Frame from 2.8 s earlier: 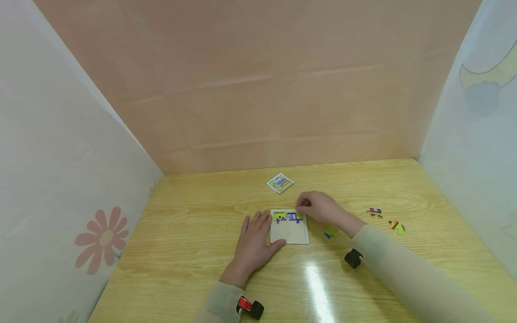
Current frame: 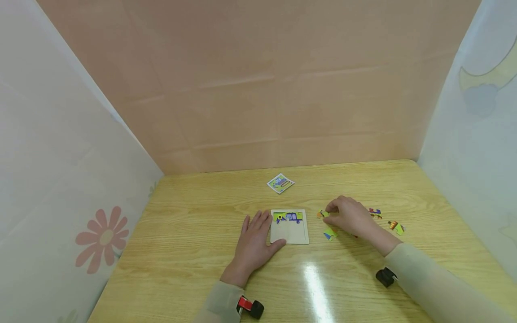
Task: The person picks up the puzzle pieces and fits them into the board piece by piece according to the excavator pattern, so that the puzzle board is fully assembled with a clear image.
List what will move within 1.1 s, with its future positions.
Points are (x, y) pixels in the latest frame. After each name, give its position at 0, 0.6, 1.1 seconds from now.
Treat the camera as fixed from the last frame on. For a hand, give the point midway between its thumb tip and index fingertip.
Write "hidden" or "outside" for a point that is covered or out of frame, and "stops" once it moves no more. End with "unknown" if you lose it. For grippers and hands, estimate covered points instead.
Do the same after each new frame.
green and orange puzzle piece with excavator bucket: (323, 214) (315, 213) (300, 216)
right hand: (330, 219) (322, 217) (307, 220)

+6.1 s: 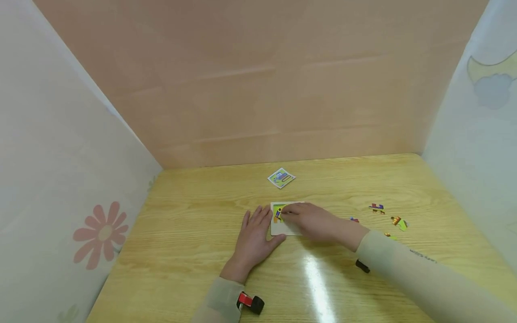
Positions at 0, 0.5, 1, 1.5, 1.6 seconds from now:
right hand: (294, 221) (295, 222) (295, 223) (306, 214) unknown

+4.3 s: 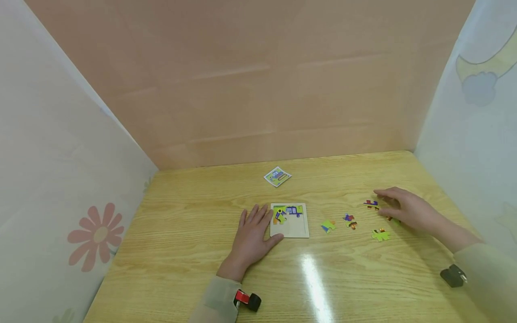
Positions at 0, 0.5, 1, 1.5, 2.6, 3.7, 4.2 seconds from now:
purple, red and orange center puzzle piece: (351, 221) (351, 221) (351, 221) (350, 221) (350, 222) (325, 216) (303, 213)
right hand: (383, 203) (369, 210) (358, 223) (355, 227) (355, 227) (332, 215) (312, 212)

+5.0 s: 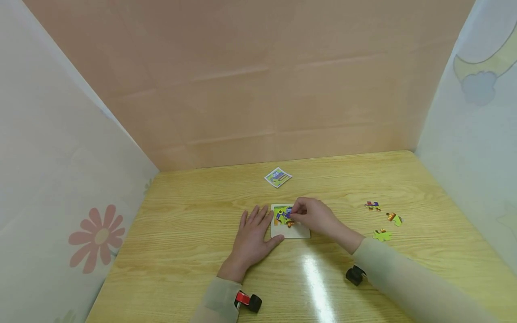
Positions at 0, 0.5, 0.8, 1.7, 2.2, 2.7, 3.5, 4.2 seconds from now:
right hand: (296, 218) (295, 219) (295, 220) (292, 225) stops

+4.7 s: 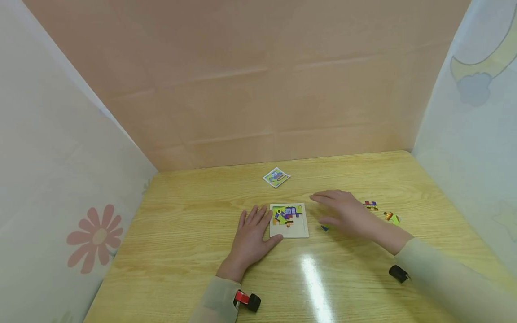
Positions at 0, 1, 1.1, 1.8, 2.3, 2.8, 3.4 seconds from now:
right hand: (320, 212) (374, 201) (376, 202) (379, 206) (380, 207) (380, 210) unknown

